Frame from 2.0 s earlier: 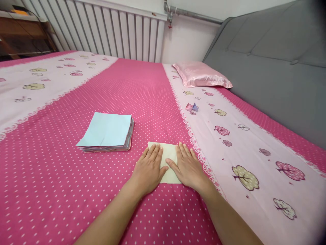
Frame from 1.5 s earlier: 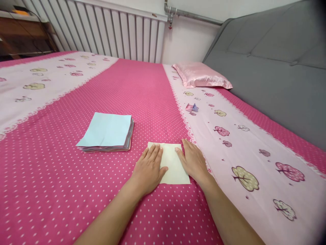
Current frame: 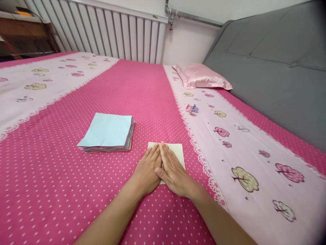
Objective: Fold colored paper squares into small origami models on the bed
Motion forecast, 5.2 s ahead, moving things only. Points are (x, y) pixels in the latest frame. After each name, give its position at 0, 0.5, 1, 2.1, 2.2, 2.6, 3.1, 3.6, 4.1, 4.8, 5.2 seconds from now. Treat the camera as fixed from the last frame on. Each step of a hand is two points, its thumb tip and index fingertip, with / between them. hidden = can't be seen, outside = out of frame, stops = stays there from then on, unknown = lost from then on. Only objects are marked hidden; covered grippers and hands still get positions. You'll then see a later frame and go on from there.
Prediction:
pale yellow-green origami paper: (167, 162) (167, 162) (167, 162) (168, 163) (168, 162) (168, 157) (171, 156) (171, 152) (167, 139) (163, 139) (159, 140)
left hand: (164, 166)/(167, 148) (164, 165)/(162, 149) (151, 155)/(147, 142) (149, 165)/(159, 155) (148, 164)/(158, 154) (153, 158)/(159, 149) (159, 155)/(162, 148) (158, 159)/(163, 150) (159, 149)/(161, 148) (152, 142)/(142, 126) (159, 146)/(162, 142)
right hand: (157, 169)/(161, 144) (158, 167)/(164, 147) (170, 157)/(180, 143) (185, 162)/(177, 157) (184, 162)/(178, 156) (183, 157)/(180, 151) (185, 152)/(183, 147) (183, 153)/(182, 148) (182, 149)/(181, 146) (176, 148)/(185, 135) (171, 151)/(172, 143)

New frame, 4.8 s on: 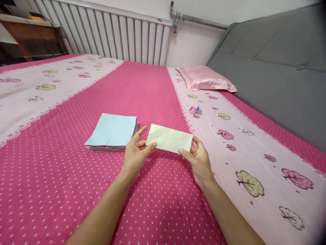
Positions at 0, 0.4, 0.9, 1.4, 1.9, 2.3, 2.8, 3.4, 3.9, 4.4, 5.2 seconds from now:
pale yellow-green origami paper: (169, 140) (166, 140) (160, 142) (169, 157) (172, 164) (170, 151) (171, 147) (177, 161) (178, 167) (178, 165) (174, 150)
left hand: (157, 143)/(147, 126) (165, 147)/(167, 143) (157, 141)/(158, 142) (163, 151)/(166, 152) (168, 158)/(171, 159) (168, 161)/(174, 158) (169, 156)/(176, 153) (177, 167)/(181, 172) (177, 169)/(179, 176) (176, 165)/(178, 174) (170, 154)/(174, 160)
right hand: (181, 149)/(190, 136) (175, 152)/(177, 144) (168, 160)/(167, 156) (177, 161)/(177, 137) (175, 164)/(171, 161) (174, 160)/(170, 156) (175, 154)/(169, 153) (177, 155)/(179, 142) (177, 153)/(178, 156) (181, 149)/(180, 154) (176, 154)/(179, 138)

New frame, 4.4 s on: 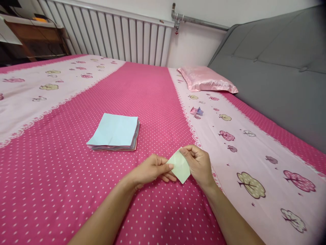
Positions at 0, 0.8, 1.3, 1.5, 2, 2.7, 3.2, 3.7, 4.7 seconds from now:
pale yellow-green origami paper: (179, 165) (175, 150) (175, 150) (175, 150) (174, 148) (163, 147) (162, 148) (163, 145) (163, 144)
left hand: (178, 166)/(179, 175) (171, 154)/(175, 161) (172, 155)/(174, 159) (172, 156)/(175, 158) (171, 155)/(175, 154) (161, 145)/(166, 138) (163, 147)/(167, 138) (167, 151)/(173, 145) (171, 155)/(173, 153)
right hand: (182, 149)/(182, 154) (178, 155)/(181, 138) (180, 152)/(180, 139) (181, 152)/(181, 138) (180, 153)/(179, 149) (180, 156)/(174, 156) (173, 162)/(170, 156) (178, 153)/(181, 152) (176, 154)/(177, 153)

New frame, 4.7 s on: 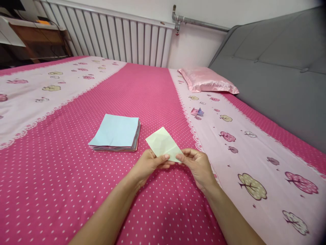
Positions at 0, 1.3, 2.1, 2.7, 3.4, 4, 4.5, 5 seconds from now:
pale yellow-green origami paper: (164, 145) (181, 150) (171, 149) (171, 148) (172, 149) (177, 152) (171, 147) (163, 141)
left hand: (172, 155)/(174, 154) (171, 157)/(172, 154) (166, 152)/(170, 143) (170, 163)/(177, 148) (174, 155)/(168, 135) (176, 160)/(173, 146) (173, 154)/(173, 157) (162, 143)/(163, 147)
right hand: (177, 155)/(178, 153) (181, 153)/(180, 150) (181, 157)/(178, 143) (178, 159)/(175, 154) (179, 153)/(185, 146) (176, 157)/(175, 155) (177, 157)/(176, 152) (181, 156)/(179, 148)

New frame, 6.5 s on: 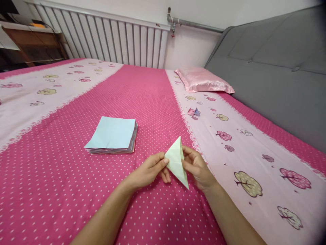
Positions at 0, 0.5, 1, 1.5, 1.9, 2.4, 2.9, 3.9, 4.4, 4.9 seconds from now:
pale yellow-green origami paper: (176, 161) (176, 162) (175, 164) (171, 160) (170, 157) (170, 159) (171, 167) (168, 167) stops
left hand: (172, 160)/(173, 166) (173, 155)/(175, 152) (175, 161)/(179, 155) (165, 159)/(171, 150) (167, 156)/(169, 145) (170, 160)/(168, 146) (166, 172)/(170, 158) (157, 174)/(159, 177) (161, 170)/(163, 171) (160, 169)/(163, 170)
right hand: (177, 161)/(172, 150) (174, 157)/(173, 150) (178, 157)/(174, 150) (177, 156)/(172, 152) (181, 159)/(175, 151) (174, 162)/(172, 154) (171, 170)/(167, 154) (178, 171)/(172, 163) (178, 171)/(172, 165) (178, 167)/(173, 166)

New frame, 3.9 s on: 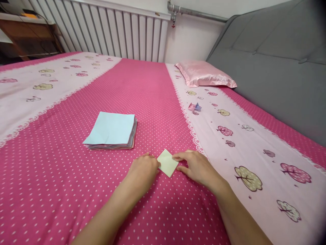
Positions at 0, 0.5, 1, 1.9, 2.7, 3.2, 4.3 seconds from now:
left hand: (157, 169)/(158, 172) (161, 165)/(163, 166) (160, 164)/(163, 166) (159, 157)/(160, 159) (159, 161)/(162, 157) (152, 160)/(159, 157) (163, 157)/(165, 151)
right hand: (177, 167)/(172, 159) (177, 166)/(171, 160) (178, 163)/(172, 161) (175, 159)/(172, 157) (177, 160)/(172, 157) (181, 162)/(172, 157) (179, 156)/(172, 146)

